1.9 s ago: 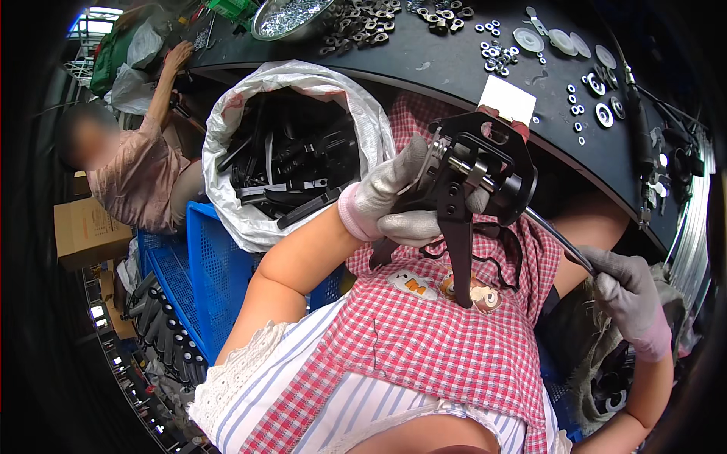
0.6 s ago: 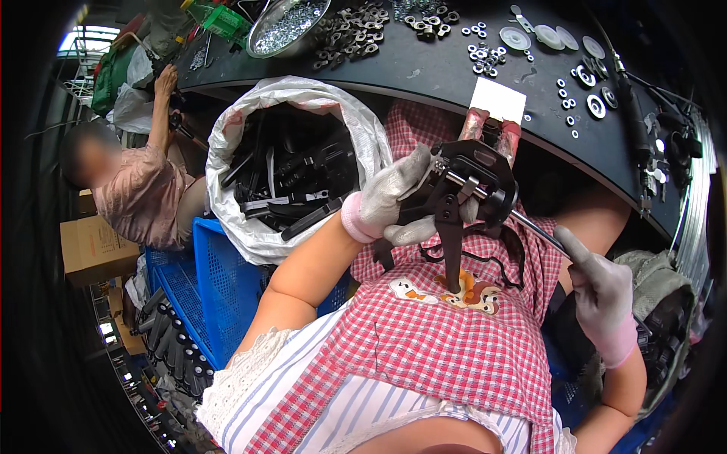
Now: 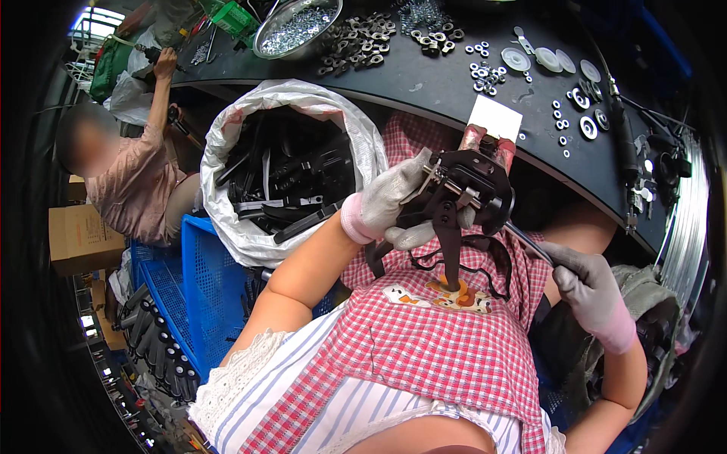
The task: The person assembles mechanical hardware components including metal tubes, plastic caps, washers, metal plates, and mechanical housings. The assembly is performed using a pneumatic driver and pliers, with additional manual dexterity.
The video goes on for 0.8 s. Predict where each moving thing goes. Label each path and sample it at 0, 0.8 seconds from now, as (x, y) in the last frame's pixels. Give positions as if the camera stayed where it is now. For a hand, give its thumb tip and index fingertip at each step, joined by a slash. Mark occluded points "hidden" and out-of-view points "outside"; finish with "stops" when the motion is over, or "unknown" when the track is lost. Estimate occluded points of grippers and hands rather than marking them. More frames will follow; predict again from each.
black caulking gun housing with trigger: (463, 191) (390, 152)
long steel rod: (527, 241) (475, 161)
left hand: (414, 158)/(477, 175) (329, 143)/(393, 129)
right hand: (554, 287)/(534, 255) (674, 223)/(668, 223)

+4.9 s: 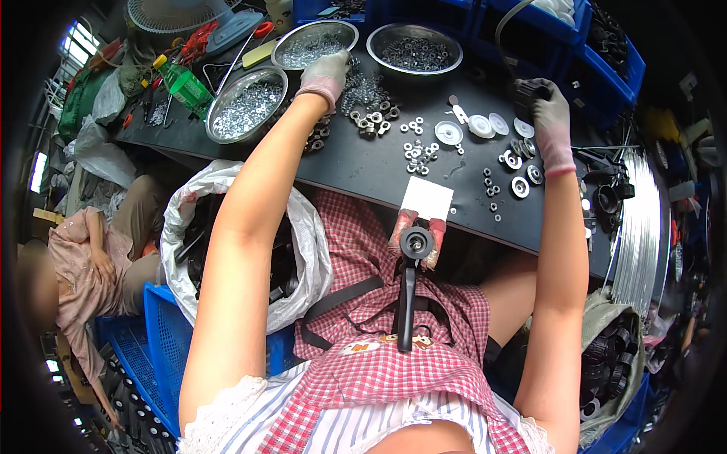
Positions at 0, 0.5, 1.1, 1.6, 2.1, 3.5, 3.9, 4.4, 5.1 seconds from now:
ribbed black plastic cap: (525, 94) (484, 247) (476, 255) (441, 249) (407, 241) (402, 243) (401, 245) (406, 236) (422, 231)
small black plastic ring: hidden (461, 223) (450, 220) (415, 234) hidden hidden hidden hidden hidden
black disc with holes: hidden hidden hidden hidden hidden hidden (591, 26) (563, 104) (427, 217)
left hand: (343, 67)/(340, 59) (424, 236)/(421, 217) (420, 240)/(420, 223) (425, 259)/(416, 210) (420, 271)/(412, 210) (420, 272)/(395, 220) (419, 274)/(394, 220) (423, 265)/(399, 213) (432, 260)/(417, 199)
right hand: (526, 96)/(522, 80) (466, 219)/(460, 213) (458, 229)/(461, 215) (441, 238)/(437, 223) (425, 226)/(427, 215) (575, 31)/(591, 15) (584, 29)/(592, 13) (551, 106)/(560, 88) (438, 207)/(430, 181)

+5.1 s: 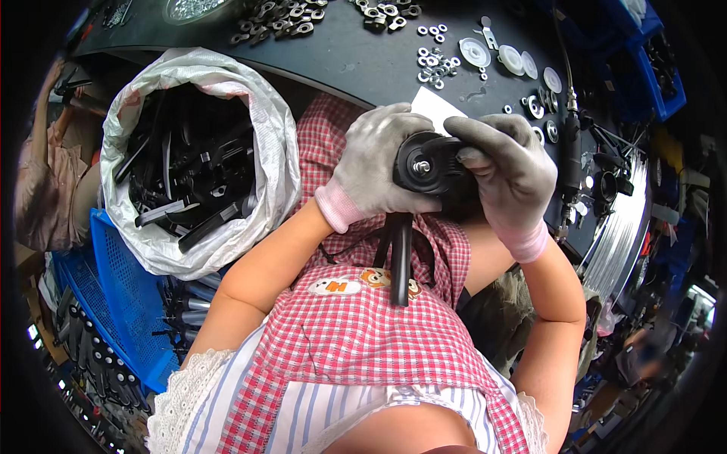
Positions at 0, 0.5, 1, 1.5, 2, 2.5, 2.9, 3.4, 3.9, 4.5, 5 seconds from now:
black disc with holes: (448, 157) (430, 161) (426, 168) stops
black pneumatic driver: (570, 157) (570, 157) (570, 157) (570, 157) (570, 157) (570, 157) (570, 157) (568, 143) (625, 200) (577, 139) (558, 166)
left hand: (427, 202)/(427, 126) (438, 202)/(429, 131) (436, 209)/(427, 130) (440, 209)/(427, 131) (435, 201)/(430, 132) (436, 202)/(430, 134) (442, 206)/(429, 131) (433, 203)/(422, 131) (438, 202)/(430, 131) (437, 202)/(432, 135) (442, 198)/(431, 134)
right hand: (463, 148)/(463, 113) (452, 175)/(455, 158) (437, 220)/(433, 182) (444, 214)/(440, 178) (445, 209)/(439, 187) (447, 205)/(434, 186) (437, 208)/(440, 193) (557, 152)/(580, 146) (651, 197)/(633, 145) (602, 141)/(595, 53) (536, 161)/(521, 98)

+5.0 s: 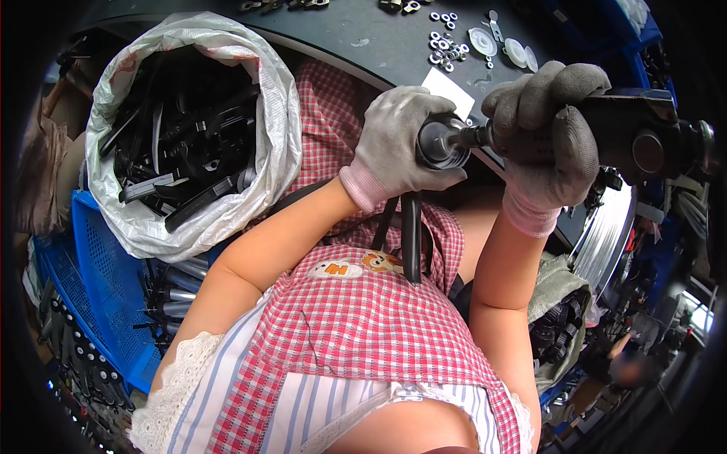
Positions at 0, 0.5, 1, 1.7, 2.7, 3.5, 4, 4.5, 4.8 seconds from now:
black housing with long handle: (411, 209) (405, 208) (418, 206) (394, 189) (414, 183) (411, 182) (403, 204) (417, 177) (417, 174)
ribbed black plastic cap: (442, 142) (441, 139) (436, 141) (410, 135) (425, 128) (430, 131) (421, 156) (447, 134) (447, 122)
black disc with holes: (440, 145) (436, 140) (433, 143) (410, 137) (423, 129) (429, 132) (421, 156) (449, 134) (448, 122)
black pneumatic driver: (591, 133) (598, 121) (629, 178) (568, 160) stops
black webbing strap: (298, 196) (298, 196) (298, 196) (298, 196) (298, 196) (298, 196) (298, 196) (298, 196) (290, 177)
left hand: (452, 174)/(447, 110) (453, 169)/(445, 109) (452, 180)/(431, 107) (366, 130)/(367, 120) (385, 164)/(386, 149) (390, 164)/(391, 156) (383, 210)/(385, 196) (382, 196)/(374, 191) (364, 209)/(365, 193)
right hand: (570, 128)/(559, 73) (563, 103)/(544, 57) (639, 160)/(628, 143) (402, 207)/(401, 164) (396, 172)/(394, 178) (393, 169)/(391, 169) (380, 188)/(378, 167) (393, 190)/(381, 167) (394, 185)/(384, 172)

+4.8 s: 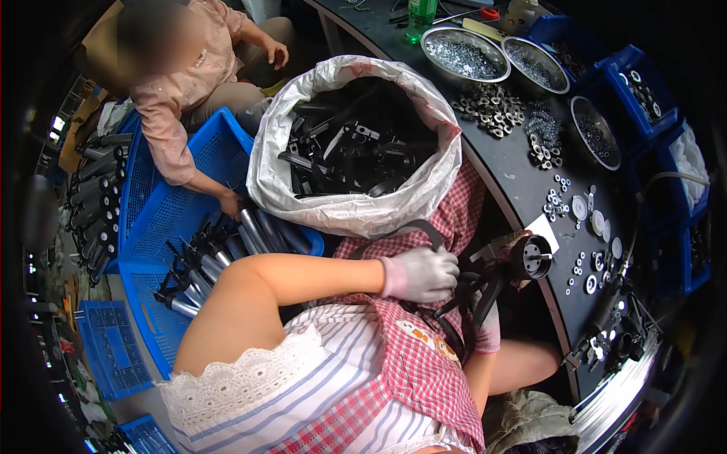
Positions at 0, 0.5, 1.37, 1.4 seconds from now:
black webbing strap: (426, 229) (361, 256) (354, 252) (361, 253)
left hand: (442, 293)/(448, 283) (408, 162)/(417, 154) (348, 239)/(358, 233) (354, 242)/(368, 232)
right hand: (472, 288)/(467, 278) (466, 293)/(464, 290) (413, 233)/(417, 218) (407, 225)/(414, 210)

